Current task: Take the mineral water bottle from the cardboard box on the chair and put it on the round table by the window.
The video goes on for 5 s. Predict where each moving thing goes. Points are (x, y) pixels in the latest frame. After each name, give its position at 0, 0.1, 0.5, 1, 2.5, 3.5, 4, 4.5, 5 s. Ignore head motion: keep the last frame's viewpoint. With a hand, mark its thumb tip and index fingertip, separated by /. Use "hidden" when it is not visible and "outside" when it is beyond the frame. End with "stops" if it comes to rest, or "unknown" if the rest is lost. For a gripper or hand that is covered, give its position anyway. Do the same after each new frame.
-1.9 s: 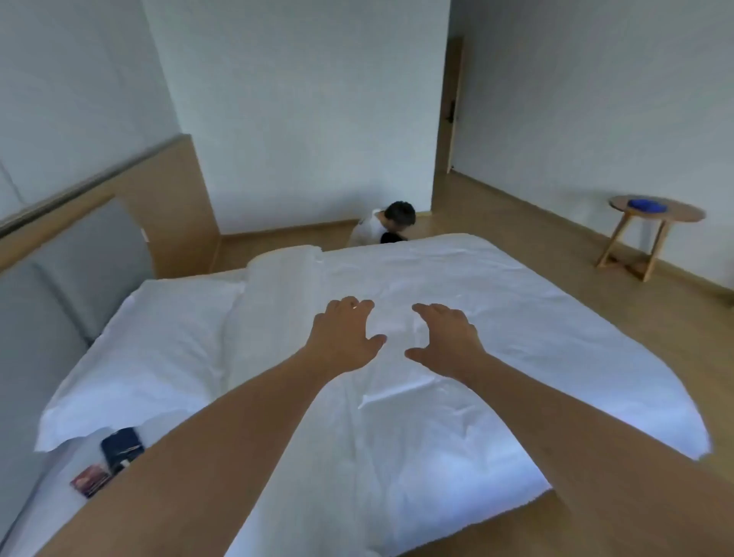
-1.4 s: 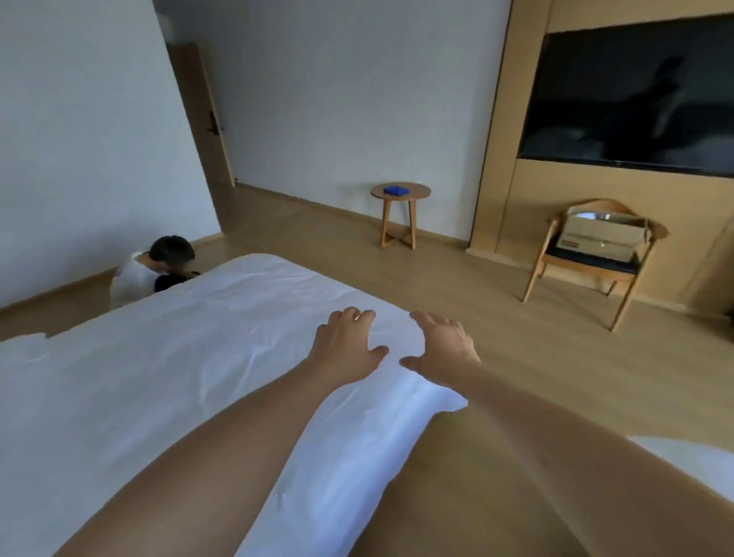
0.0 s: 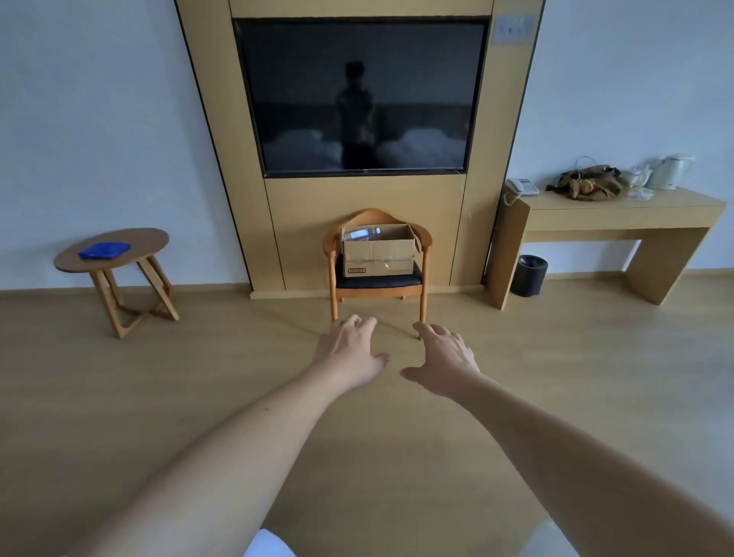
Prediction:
white-capped clear water bottle: (361, 233) (361, 233) (361, 233) (361, 233) (361, 233) (363, 236) (363, 229) (369, 193) (382, 174)
white-capped clear water bottle: hidden hidden hidden hidden (362, 235) (365, 255) (368, 244) (381, 206) (391, 177)
left hand: (390, 351)/(373, 319) (387, 329)/(371, 304) (367, 261)/(357, 249) (365, 233)/(360, 224) (362, 225)/(358, 221) (356, 239)/(358, 233) (360, 233)/(358, 227) (368, 198)/(363, 194) (385, 178)/(380, 173)
right hand: (400, 370)/(415, 320) (396, 347)/(409, 302) (373, 275)/(387, 248) (370, 238)/(381, 222) (368, 231)/(374, 229) (360, 253)/(364, 256) (368, 245)/(372, 245) (375, 207)/(380, 213) (388, 182)/(395, 182)

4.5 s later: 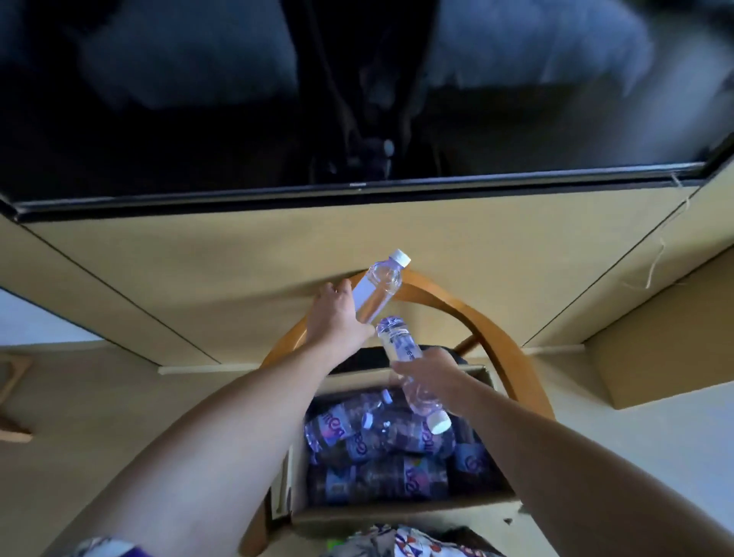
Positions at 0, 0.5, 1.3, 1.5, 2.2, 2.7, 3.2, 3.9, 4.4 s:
white-capped clear water bottle: (370, 295) (427, 270) outside hidden hidden hidden hidden hidden hidden
white-capped clear water bottle: (413, 374) (478, 339) hidden hidden hidden hidden hidden hidden hidden
left hand: (369, 330)/(350, 298) (437, 300)/(414, 256) unknown
right hand: (391, 367)/(410, 376) (453, 331)/(480, 319) unknown

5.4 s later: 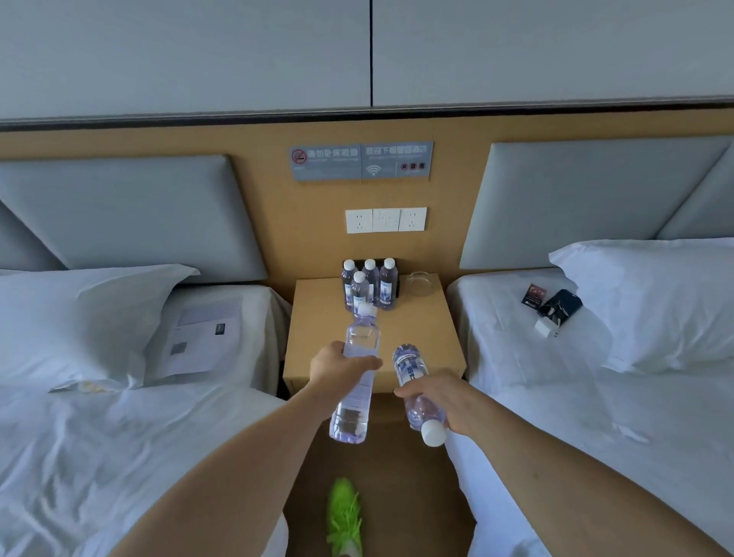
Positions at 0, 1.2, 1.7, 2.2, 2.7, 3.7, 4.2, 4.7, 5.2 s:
white-capped clear water bottle: (357, 374) (359, 298) (354, 309) (360, 304) (364, 304) (390, 348) (383, 333) (364, 287) (363, 293)
white-capped clear water bottle: (417, 392) (390, 294) (377, 287) (375, 283) (375, 271) stops
left hand: (383, 359)/(362, 354) (356, 310)/(357, 290) (349, 324)/(354, 306) (354, 316)/(359, 302) (359, 317)/(364, 303) (392, 365)/(381, 361) (378, 354)/(372, 346) (354, 321)/(349, 308) (341, 320)/(335, 312)
right hand: (392, 399)/(408, 394) (386, 297)/(393, 290) (380, 294)/(376, 285) (381, 291)/(373, 281) (373, 279)/(365, 280) (392, 339)/(390, 334) (383, 312)/(393, 323) (356, 292)/(370, 290) (360, 300)/(370, 293)

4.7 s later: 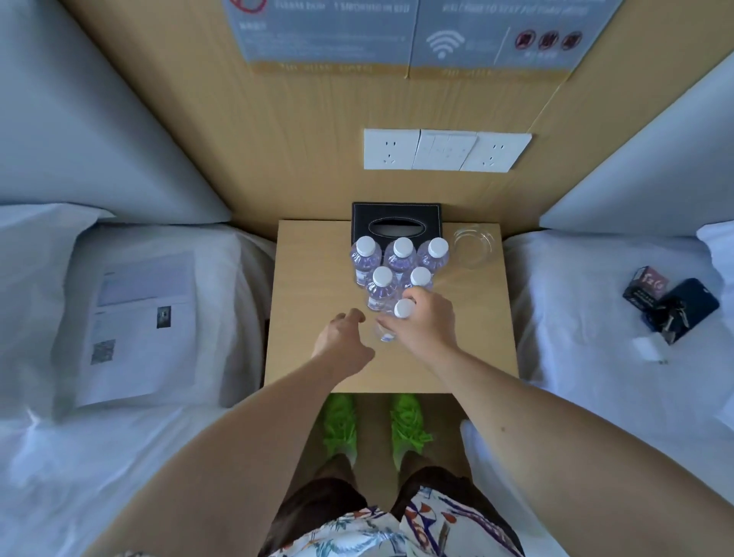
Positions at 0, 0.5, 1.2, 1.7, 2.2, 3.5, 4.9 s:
left hand: (368, 351)/(361, 317) (348, 342)/(338, 316) (427, 245)/(428, 213) outside unknown
right hand: (377, 316)/(400, 311) (381, 316)/(398, 301) (454, 270)/(479, 251) outside unknown

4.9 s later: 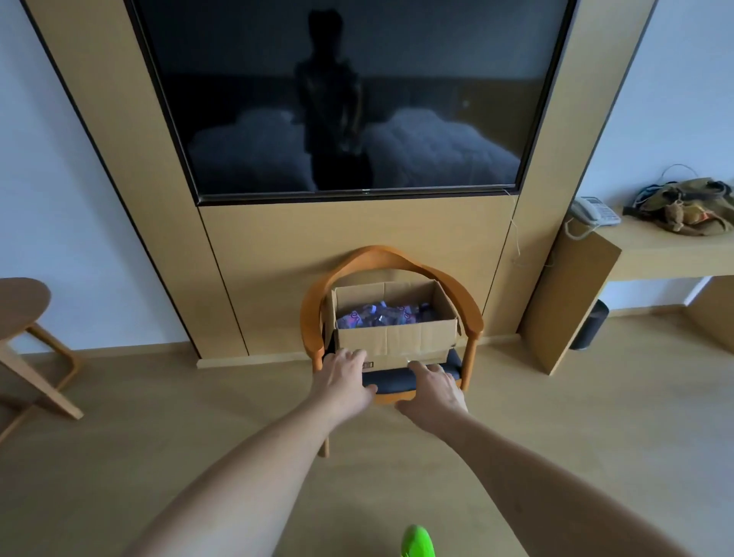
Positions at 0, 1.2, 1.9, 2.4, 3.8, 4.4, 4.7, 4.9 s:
blue-capped Ganten water bottle: (358, 318) (358, 318) (362, 318) (375, 302) (617, 254) outside outside outside
blue-capped Ganten water bottle: (396, 318) (396, 318) (398, 322) (404, 302) (656, 296) outside outside outside
left hand: (377, 385)/(368, 359) (367, 303)/(362, 299) (368, 328)/(359, 315) (382, 313)/(371, 302) (628, 268)/(623, 247) outside outside outside
right hand: (396, 403)/(409, 367) (385, 313)/(396, 308) (393, 335)/(394, 314) (401, 311)/(403, 299) (629, 288)/(667, 292) outside outside outside

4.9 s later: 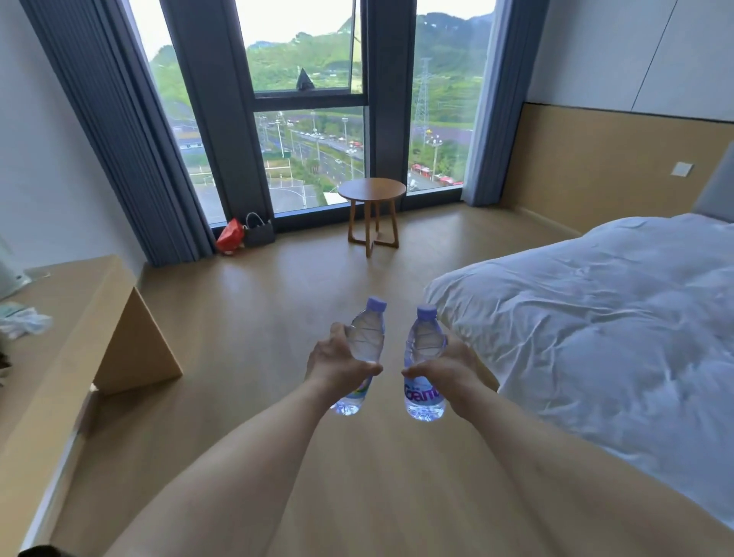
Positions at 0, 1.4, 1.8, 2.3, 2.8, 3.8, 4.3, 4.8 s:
blue-capped Ganten water bottle: (359, 357) (353, 191) (355, 180) (361, 161) (359, 157) (360, 163) (358, 171) (359, 171)
blue-capped Ganten water bottle: (424, 364) (375, 193) (373, 181) (378, 161) (374, 154) (373, 160) (370, 168) (366, 169)
left hand: (380, 363)/(352, 338) (364, 194)/(354, 185) (365, 183)/(356, 176) (369, 162)/(360, 161) (366, 158)/(359, 156) (365, 162)/(358, 162) (363, 171)/(356, 170) (363, 167)/(357, 172)
right hand: (400, 373)/(424, 352) (367, 199)/(376, 193) (365, 184)/(375, 181) (372, 163)/(378, 162) (368, 156)/(376, 155) (370, 164)/(375, 161) (368, 171)/(371, 169) (363, 171)/(367, 171)

